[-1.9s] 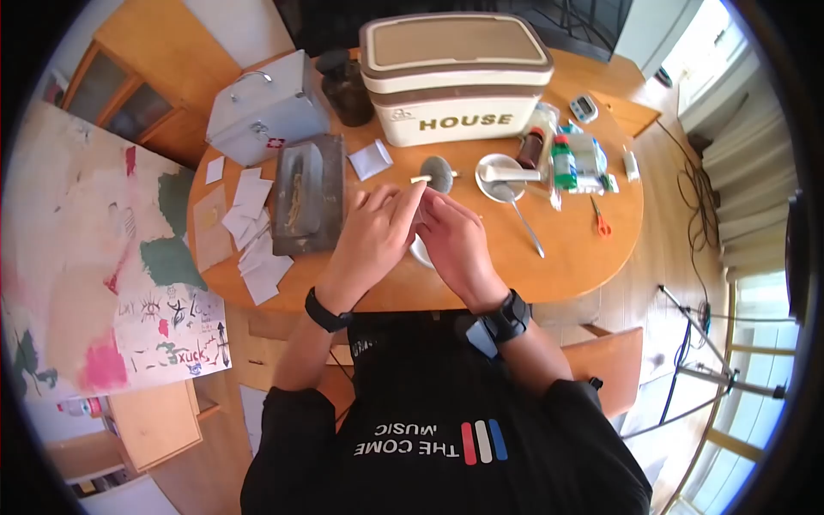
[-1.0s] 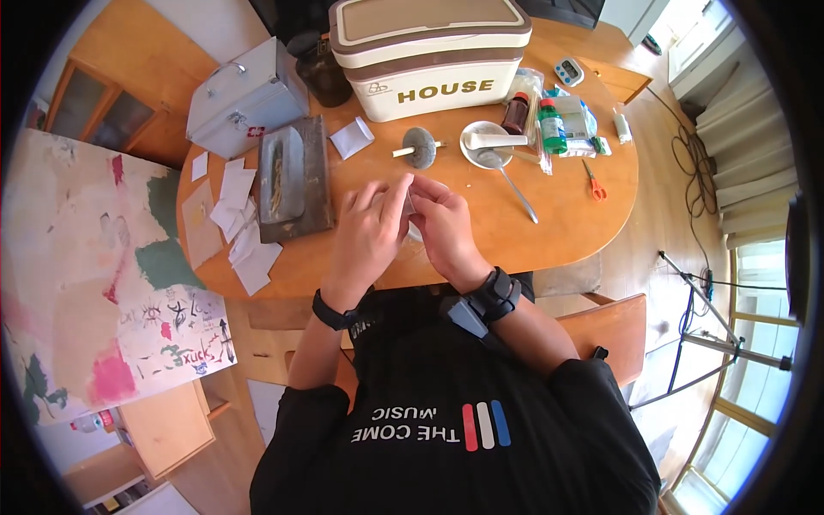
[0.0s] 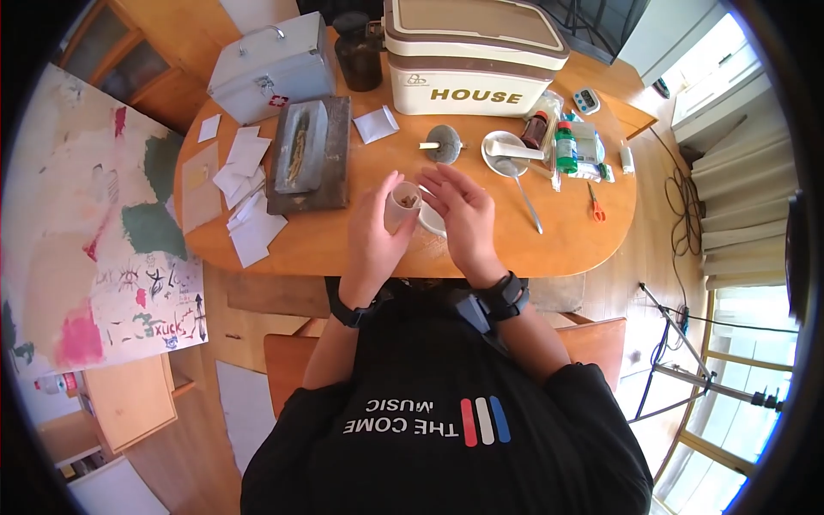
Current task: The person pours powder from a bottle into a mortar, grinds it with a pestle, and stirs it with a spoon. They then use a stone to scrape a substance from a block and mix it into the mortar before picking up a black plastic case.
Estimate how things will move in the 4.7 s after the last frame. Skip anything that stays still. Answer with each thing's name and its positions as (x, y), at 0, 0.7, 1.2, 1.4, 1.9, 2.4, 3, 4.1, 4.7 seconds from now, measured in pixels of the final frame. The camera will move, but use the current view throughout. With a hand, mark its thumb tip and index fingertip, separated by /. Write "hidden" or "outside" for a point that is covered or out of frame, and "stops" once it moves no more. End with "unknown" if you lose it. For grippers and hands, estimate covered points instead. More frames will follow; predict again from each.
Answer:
small translucent plastic cup: (403, 205) (375, 86) (375, 88) (375, 89) stops
large dark brown glass bottle: (360, 61) (360, 61) (360, 61) (360, 61) (360, 61) (360, 55) (360, 52) (380, 252) (396, 254)
dark round bottle stopper: (350, 23) (350, 23) (350, 23) (350, 23) (350, 23) (351, 25) (349, 21) (377, 238) (407, 229)
left hand: (412, 210)/(397, 170) (380, 91)/(371, 76) (382, 99)/(373, 81) (379, 98)/(371, 80) (366, 75)/(354, 69) (361, 37)/(336, 22) (364, 28)/(344, 18) (414, 263)/(376, 221) (419, 268)/(393, 216)
right hand: (444, 181)/(435, 167) (465, 168)/(463, 200) (429, 191)/(434, 195) (431, 204)/(428, 199) (432, 214)/(428, 201) (437, 209)/(432, 205) (438, 214)/(437, 207) (349, 263)/(360, 226) (386, 226)/(404, 209)

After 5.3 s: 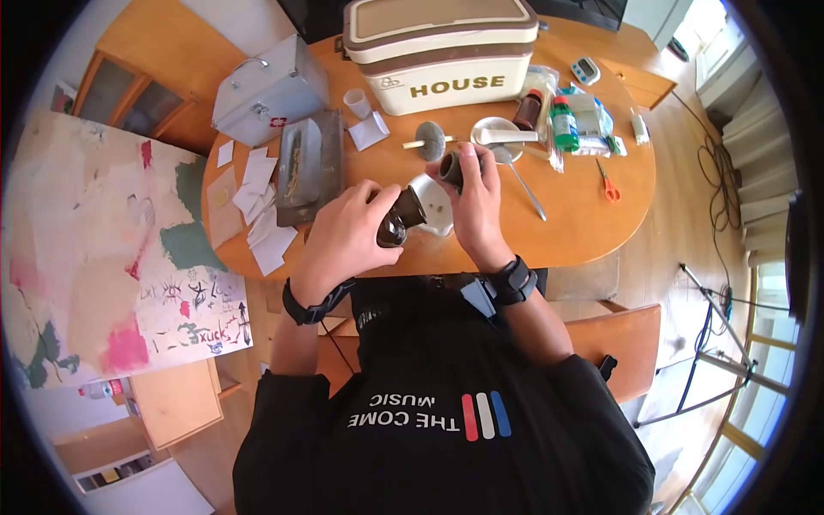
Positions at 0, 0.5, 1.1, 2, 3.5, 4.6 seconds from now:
large dark brown glass bottle: (393, 219) (411, 217) (402, 223) (399, 227) (413, 231) (398, 214)
dark round bottle stopper: (457, 167) (449, 179) (501, 202) (487, 207) stops
long metal spoon: (523, 183) (523, 183) (523, 183) (521, 179) hidden (448, 201)
left hand: (393, 245)/(396, 190) (402, 241)/(414, 192) (400, 247)/(402, 193) (402, 253)/(402, 196) (403, 261)/(426, 196) (391, 236)/(403, 184)
right hand: (466, 147)/(455, 149) (472, 155)/(452, 158) (483, 205)/(492, 193) (529, 206)/(538, 192) (477, 227)/(454, 212) (462, 188)/(449, 196)

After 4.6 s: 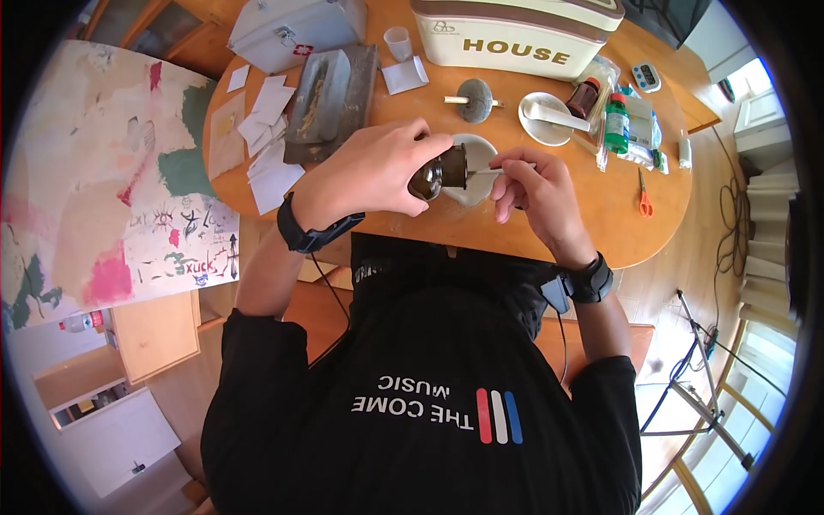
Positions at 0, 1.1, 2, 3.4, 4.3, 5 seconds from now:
large dark brown glass bottle: (427, 174) (406, 173) (392, 129) (377, 153) (391, 162) (401, 165)
dark round bottle stopper: (522, 186) (522, 186) (522, 186) (521, 190) (373, 130) (367, 148)
long metal spoon: (487, 171) (498, 167) (560, 141) (552, 167) stops
left hand: (416, 198)/(441, 141) (400, 201)/(413, 142) (418, 173)/(387, 89) (406, 177)/(362, 121) (428, 183)/(355, 117) (421, 185)/(365, 109)
right hand: (508, 163)/(491, 167) (534, 174)/(521, 168) (585, 175)/(584, 163) (519, 198)/(519, 165) (359, 160)/(353, 107) (360, 184)/(355, 112)

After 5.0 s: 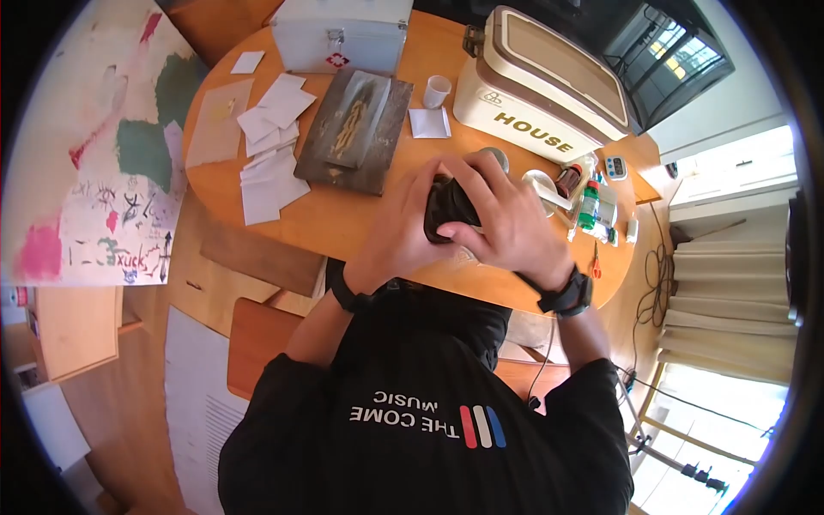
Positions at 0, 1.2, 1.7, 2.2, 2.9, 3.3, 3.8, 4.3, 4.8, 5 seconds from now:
large dark brown glass bottle: (444, 216) (423, 170) (444, 0) (430, 44) (431, 54) (434, 62) stops
dark round bottle stopper: (457, 202) (438, 135) outside (435, 4) (439, 13) stops
white ceramic pestle: (551, 196) (551, 196) (551, 196) (551, 196) (551, 196) (551, 196) (551, 196) (552, 186) (560, 180) (523, 217)
left hand: (459, 238)/(439, 158) (464, 205)/(397, 113) (441, 231)/(441, 197) (423, 251)/(426, 225) (431, 249)/(436, 223) (446, 245)/(450, 220) (487, 253)/(493, 200) (485, 254)/(485, 192) stops
right hand: (438, 232)/(450, 164) (423, 138)/(427, 116) outside (426, 11)/(425, 3) (435, 33)/(427, 19) (633, 79)/(638, 69) (570, 201)/(566, 196) (568, 192)/(569, 185) (557, 178)/(560, 174) (520, 216)/(522, 211)

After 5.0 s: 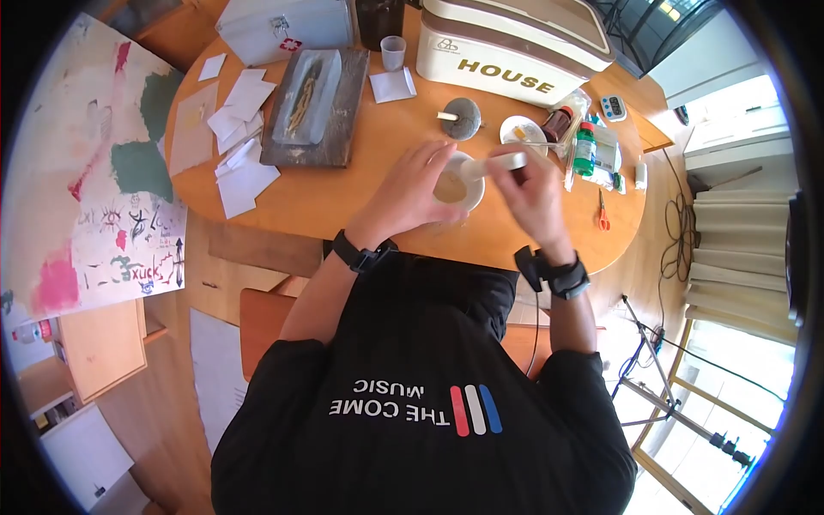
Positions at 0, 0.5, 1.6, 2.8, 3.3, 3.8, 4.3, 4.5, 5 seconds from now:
white ceramic pestle: (494, 165) (465, 172) (470, 174) (443, 179) (458, 177) (466, 170) (444, 178) (443, 180) (455, 178)
right hand: (489, 164)/(492, 158) (459, 173)/(466, 164) (462, 167)/(472, 157) (468, 151)/(459, 191) (485, 145)/(471, 189) (493, 138)/(478, 184) (469, 144)/(460, 190) (471, 148)/(460, 194) (500, 152)/(478, 193)

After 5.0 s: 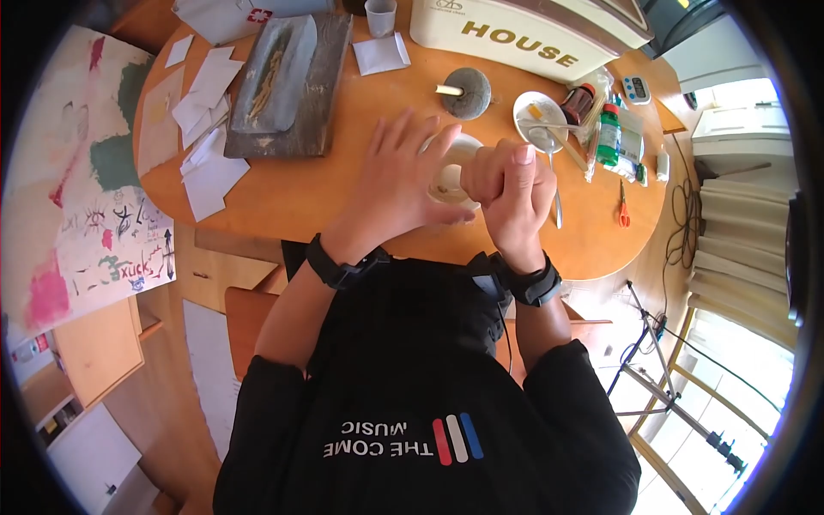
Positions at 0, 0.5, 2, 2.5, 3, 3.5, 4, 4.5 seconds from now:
white ceramic pestle: (462, 176) (452, 180) (452, 181) (469, 181) (477, 168) (480, 160) (462, 157) (462, 155)
right hand: (524, 144)/(491, 195) (496, 138)/(471, 191) (486, 142)/(472, 196) (524, 143)/(500, 195) (539, 132)/(506, 178) (535, 115)/(503, 163) (510, 114)/(480, 168) (513, 113)/(483, 169)

